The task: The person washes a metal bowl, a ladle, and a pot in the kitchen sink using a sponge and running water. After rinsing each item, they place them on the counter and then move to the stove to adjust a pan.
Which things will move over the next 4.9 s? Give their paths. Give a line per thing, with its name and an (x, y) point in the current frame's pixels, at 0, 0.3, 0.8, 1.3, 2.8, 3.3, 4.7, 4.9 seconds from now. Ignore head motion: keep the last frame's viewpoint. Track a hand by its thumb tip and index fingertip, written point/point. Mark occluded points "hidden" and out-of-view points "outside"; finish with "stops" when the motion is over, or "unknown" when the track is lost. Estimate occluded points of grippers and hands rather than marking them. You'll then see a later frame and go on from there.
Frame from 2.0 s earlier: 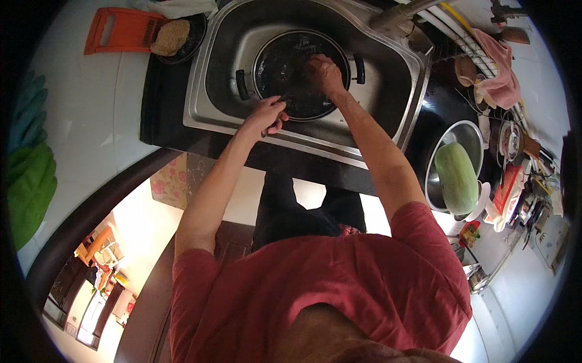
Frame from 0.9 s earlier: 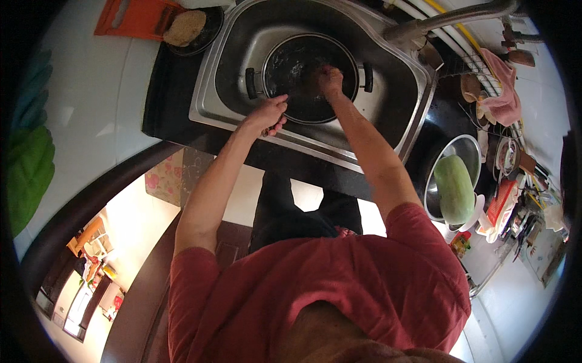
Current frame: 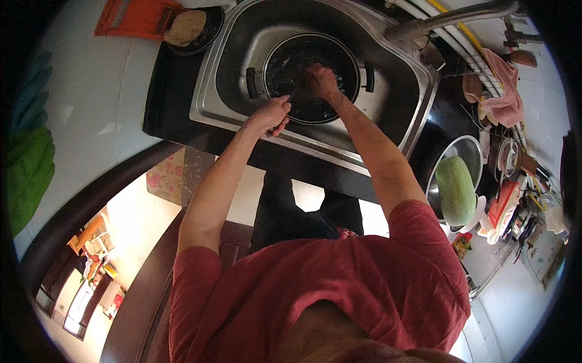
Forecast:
metal ladle with black handle: (292, 97) (290, 95) (287, 86) (284, 96) (277, 103) (276, 116) (285, 116) (286, 115)
brown scrubbing sponge: (310, 76) (313, 73) (334, 87) (300, 78) (328, 84) (285, 83) (300, 78) (311, 73)
left hand: (289, 104)/(288, 96) (287, 102)/(285, 93) (281, 103)/(272, 91) (276, 107)/(273, 99) (268, 134)/(263, 112) (271, 146)/(268, 122) (266, 147)/(268, 124) (267, 147)/(269, 124)
right hand: (312, 78)/(306, 71) (315, 81)/(310, 72) (332, 89)/(326, 78) (310, 86)/(300, 76) (324, 89)/(323, 80) (284, 93)/(286, 77) (294, 77)/(291, 73) (306, 72)/(306, 68)

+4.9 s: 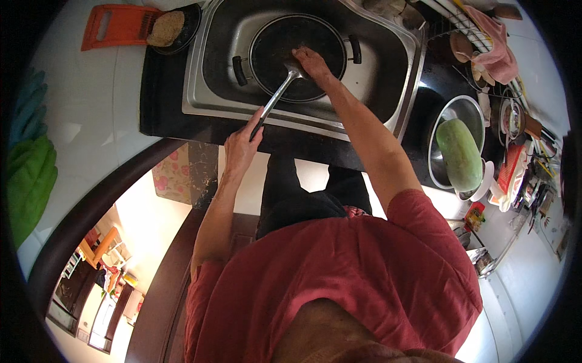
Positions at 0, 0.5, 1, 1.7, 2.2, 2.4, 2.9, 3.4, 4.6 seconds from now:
metal ladle with black handle: (276, 96) (269, 92) (263, 98) (269, 96) (274, 95) (268, 92) (266, 87) (234, 59) (245, 45)
brown scrubbing sponge: (298, 54) (319, 66) (274, 70) (314, 68) (284, 53) (314, 65) (315, 65) (306, 58) (289, 29)
left hand: (261, 130)/(260, 106) (264, 127)/(257, 104) (263, 128)/(255, 106) (264, 130)/(258, 106) (260, 131)/(258, 108) (263, 130)/(254, 107) (275, 99)/(273, 99) (240, 80)/(229, 83) (251, 63)/(247, 66)
right hand: (293, 53)/(293, 51) (313, 64)/(319, 61) (268, 74)/(276, 57) (307, 64)/(313, 62) (278, 50)/(279, 46) (307, 61)/(309, 60) (311, 67)/(314, 61) (307, 68)/(299, 55) (279, 35)/(278, 30)

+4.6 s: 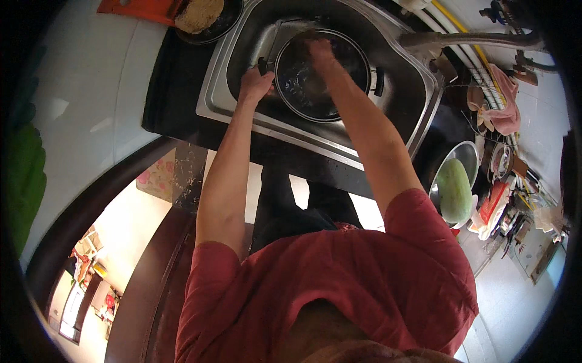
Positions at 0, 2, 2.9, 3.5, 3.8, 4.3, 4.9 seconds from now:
brown scrubbing sponge: (313, 42) (313, 50) (301, 60) (308, 49) (309, 85) (298, 102) (338, 121)
left hand: (273, 71)/(267, 74) (281, 76)/(269, 73) (279, 83)/(266, 80) stops
right hand: (302, 46)/(301, 41) (302, 58)/(298, 54) (297, 58)/(294, 54) (304, 50)/(301, 46) (312, 86)/(303, 73) (298, 106)/(291, 91) (344, 128)/(333, 124)

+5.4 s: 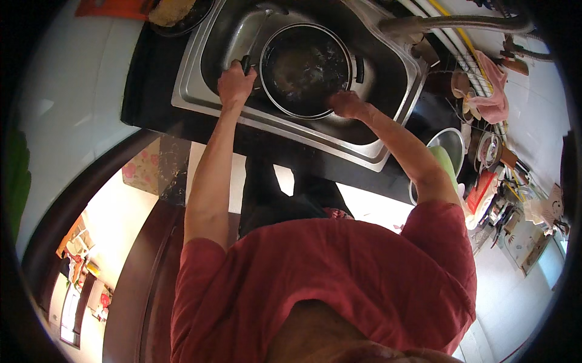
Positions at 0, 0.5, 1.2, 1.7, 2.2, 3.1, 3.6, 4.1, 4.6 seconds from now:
brown scrubbing sponge: (334, 102) (329, 86) (339, 66) (308, 54) (340, 65) (346, 63) (292, 38) (301, 74) (333, 101)
right hand: (331, 109)/(328, 109) (329, 91)/(325, 89) (340, 77)/(338, 75) (308, 65)/(302, 62) (341, 73)/(338, 69) (346, 58)/(349, 51) (288, 42)/(286, 33) (304, 82)/(300, 71) (328, 107)/(323, 98)

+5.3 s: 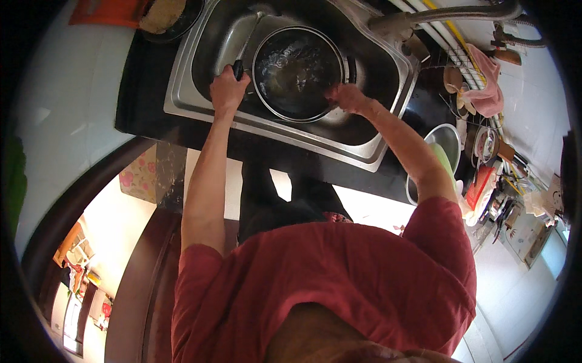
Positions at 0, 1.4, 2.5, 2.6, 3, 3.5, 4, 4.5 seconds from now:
brown scrubbing sponge: (333, 94) (268, 89) (333, 72) (331, 85) (317, 78) (279, 72) (289, 100) (294, 96)
right hand: (331, 101)/(330, 95) (268, 93)/(258, 87) (333, 78)/(330, 73) (330, 92)/(328, 88) (320, 89)/(311, 77) (281, 80)/(271, 67) (289, 103)/(289, 103) (291, 98)/(293, 100)

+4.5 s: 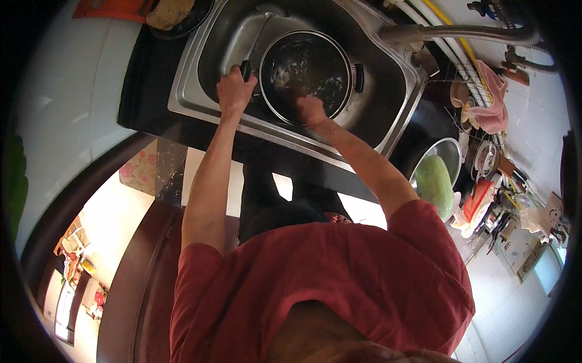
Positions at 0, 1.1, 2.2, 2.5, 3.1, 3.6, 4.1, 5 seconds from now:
steel pot with two black handles: (306, 78) (305, 77) (306, 79) (304, 78) (305, 77) (305, 78) (305, 81) (319, 99)
metal ladle with black handle: (253, 48) (251, 47) (254, 47) (251, 48) (252, 47) (251, 46) (248, 46) (239, 51)
brown scrubbing sponge: (299, 99) (313, 50) (282, 107) (332, 91) (314, 93) (345, 79) (354, 69) (378, 91)
left hand: (252, 75)/(240, 77) (252, 74)/(239, 76) (252, 74)/(239, 75) (251, 74)/(238, 75) (250, 74)/(237, 75) (247, 73)/(236, 70) (245, 72)/(238, 63) (240, 71)/(239, 88)
right hand: (296, 100)/(298, 102) (313, 63)/(308, 56) (279, 110)/(273, 102) (326, 94)/(321, 89) (317, 94)/(309, 85) (353, 86)/(352, 81) (360, 78)/(362, 68) (369, 88)/(371, 96)

